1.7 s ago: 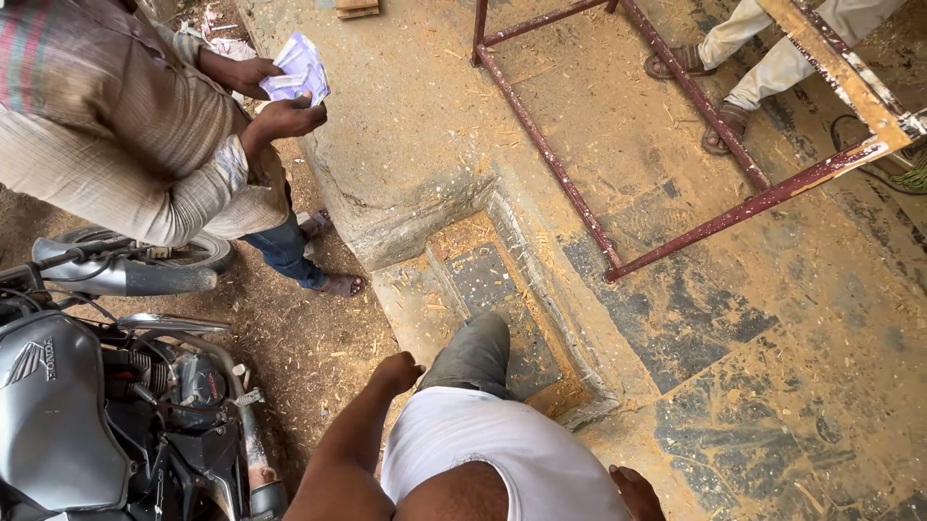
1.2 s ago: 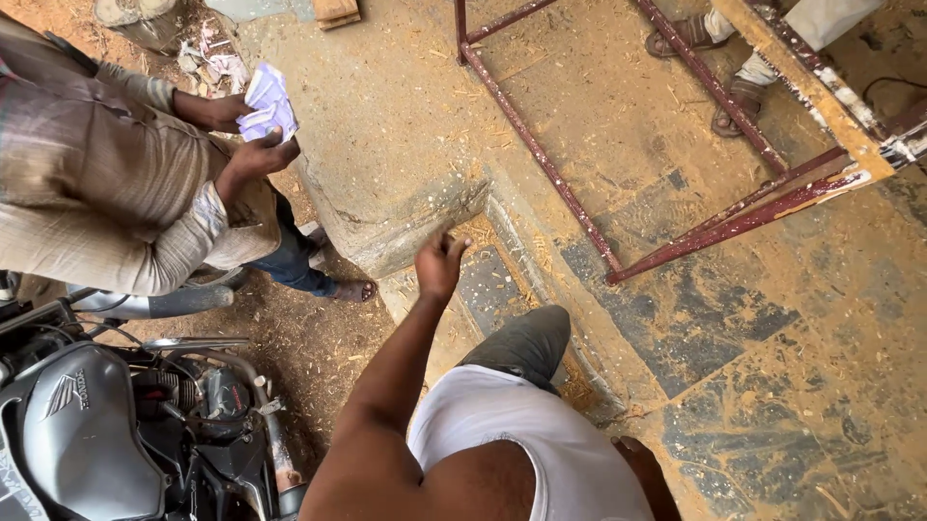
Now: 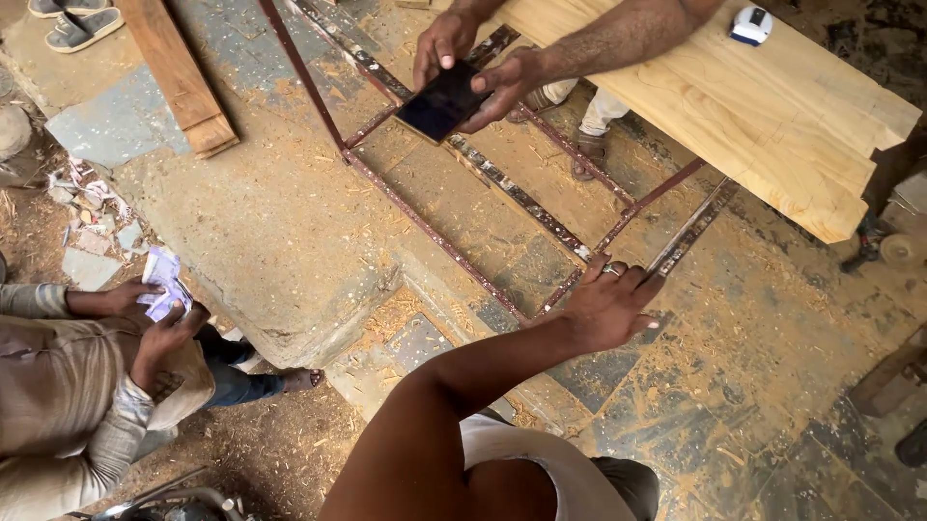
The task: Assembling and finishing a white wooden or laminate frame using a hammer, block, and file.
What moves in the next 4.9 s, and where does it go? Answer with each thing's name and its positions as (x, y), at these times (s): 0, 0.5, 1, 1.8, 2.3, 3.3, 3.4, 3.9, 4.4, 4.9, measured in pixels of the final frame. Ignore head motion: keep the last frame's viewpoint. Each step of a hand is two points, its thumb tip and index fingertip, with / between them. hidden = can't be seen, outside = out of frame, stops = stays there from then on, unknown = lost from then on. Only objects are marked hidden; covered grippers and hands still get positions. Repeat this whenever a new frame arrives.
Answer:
left hand: (650, 324)/(660, 274) (657, 302)/(645, 262) (649, 293)/(642, 254) (615, 276)/(605, 259) (607, 294)/(591, 260) outside outside outside outside outside

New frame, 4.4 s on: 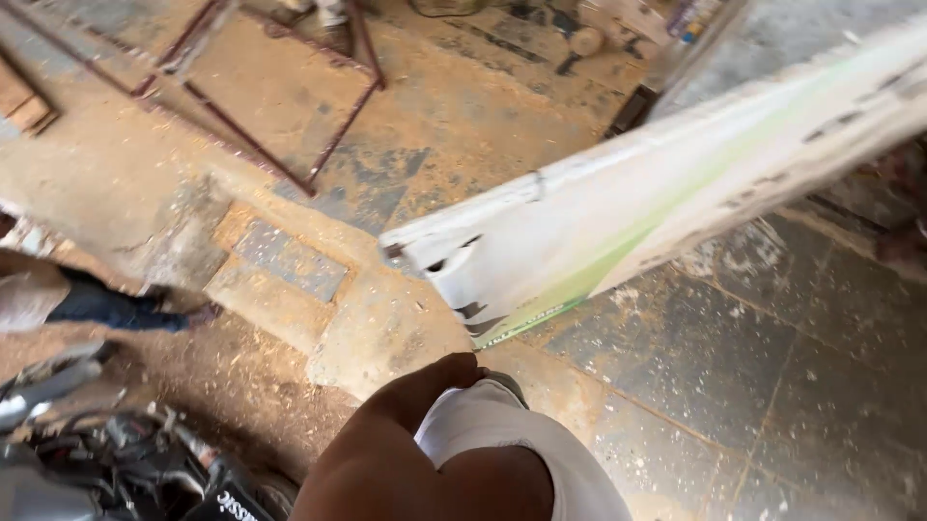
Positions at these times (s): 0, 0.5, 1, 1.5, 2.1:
left hand: (490, 373)/(474, 374) (615, 328)/(589, 341) (758, 335)/(751, 328) outside outside

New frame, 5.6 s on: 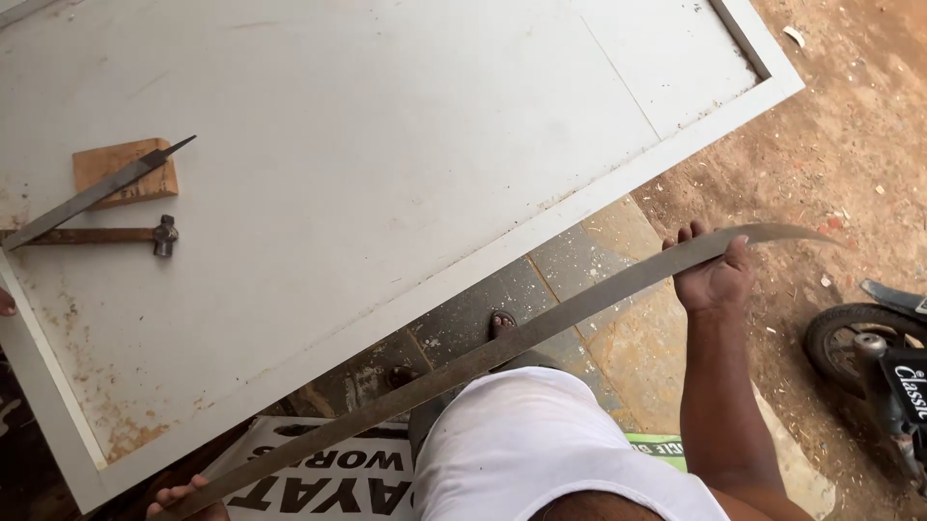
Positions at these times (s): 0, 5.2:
long dark laminate edge strip: (507, 344) (419, 338)

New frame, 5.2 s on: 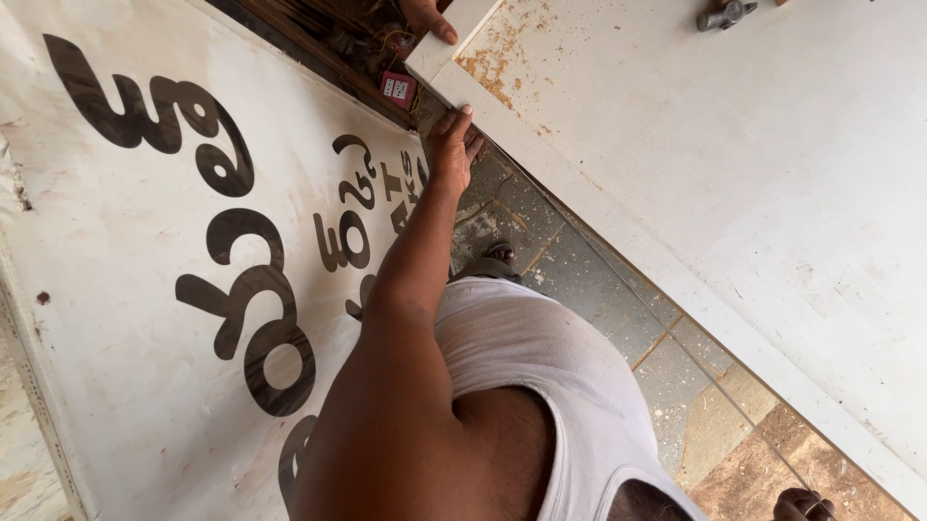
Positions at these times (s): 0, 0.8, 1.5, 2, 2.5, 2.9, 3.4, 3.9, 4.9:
long dark laminate edge strip: (652, 318) (700, 351) (723, 378) (738, 385) (740, 384) (759, 388) (744, 373) (734, 365) (730, 341)
left hand: (470, 111)/(469, 107) (551, 181)/(546, 174) (593, 229)/(589, 218) (596, 234)/(591, 223) (630, 268)/(620, 257) (637, 271)/(630, 261) (628, 258)/(622, 255) (628, 256)/(622, 253) (651, 260)/(643, 257)

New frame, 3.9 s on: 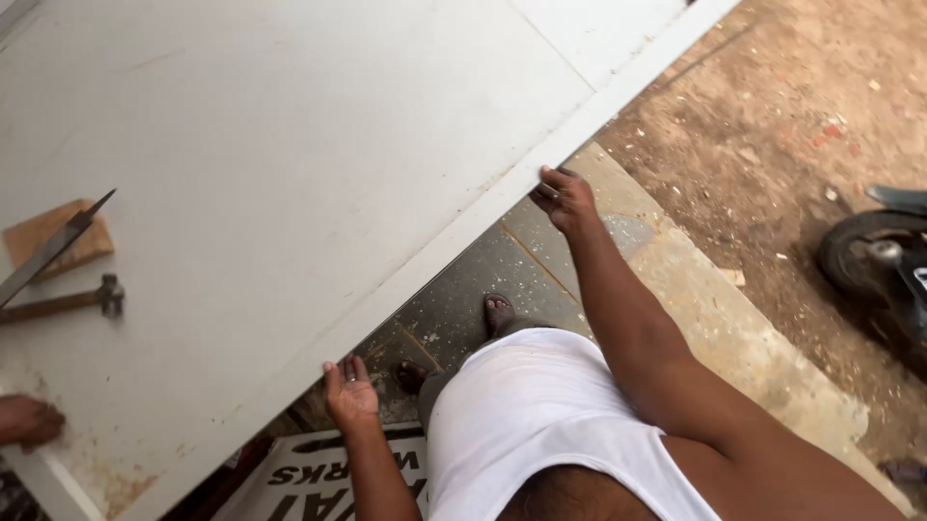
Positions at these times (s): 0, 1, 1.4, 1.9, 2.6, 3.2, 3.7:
long dark laminate edge strip: (442, 271) (424, 267) (429, 278) (443, 264) (476, 231) (500, 209) (504, 207)
left hand: (327, 365)/(331, 361) (335, 341)/(338, 342) (361, 332)/(357, 329) (378, 318)/(385, 310) (389, 300)/(391, 302) (379, 307)/(380, 310) (380, 308)/(384, 312)
right hand: (541, 169)/(541, 168) (538, 142)/(524, 149) (550, 147)/(546, 155) (548, 152)/(547, 156) (595, 108)/(593, 117) (647, 59)/(645, 73) (690, 26)/(693, 34)

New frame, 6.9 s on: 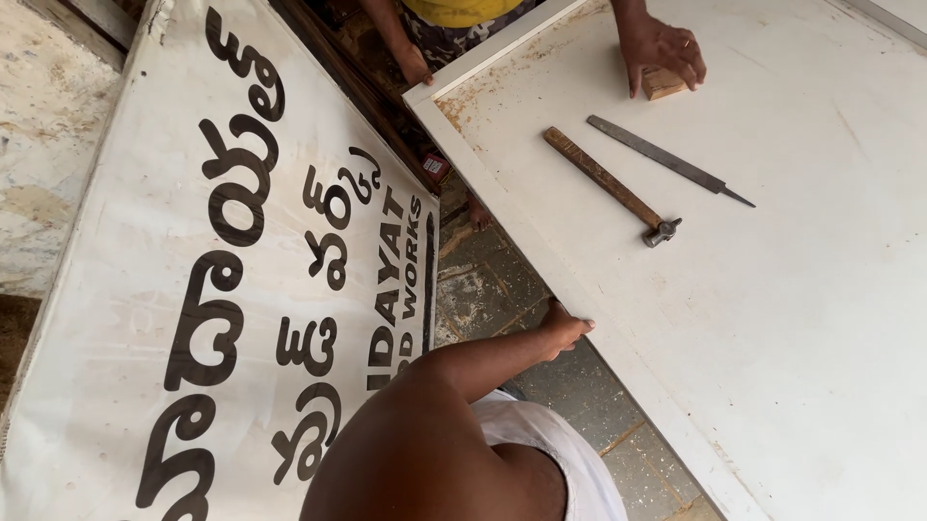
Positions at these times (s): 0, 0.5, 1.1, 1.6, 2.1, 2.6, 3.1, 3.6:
long dark laminate edge strip: (637, 405) (619, 385) (622, 384) (693, 468) outside (699, 486) (572, 325) (552, 300)
left hand: (590, 325)/(561, 301) (589, 325)/(578, 320) (590, 320)/(576, 312) (708, 460)/(656, 417) outside/(699, 483) (645, 381)/(599, 358) (533, 240)/(502, 231) (457, 138)/(428, 138)

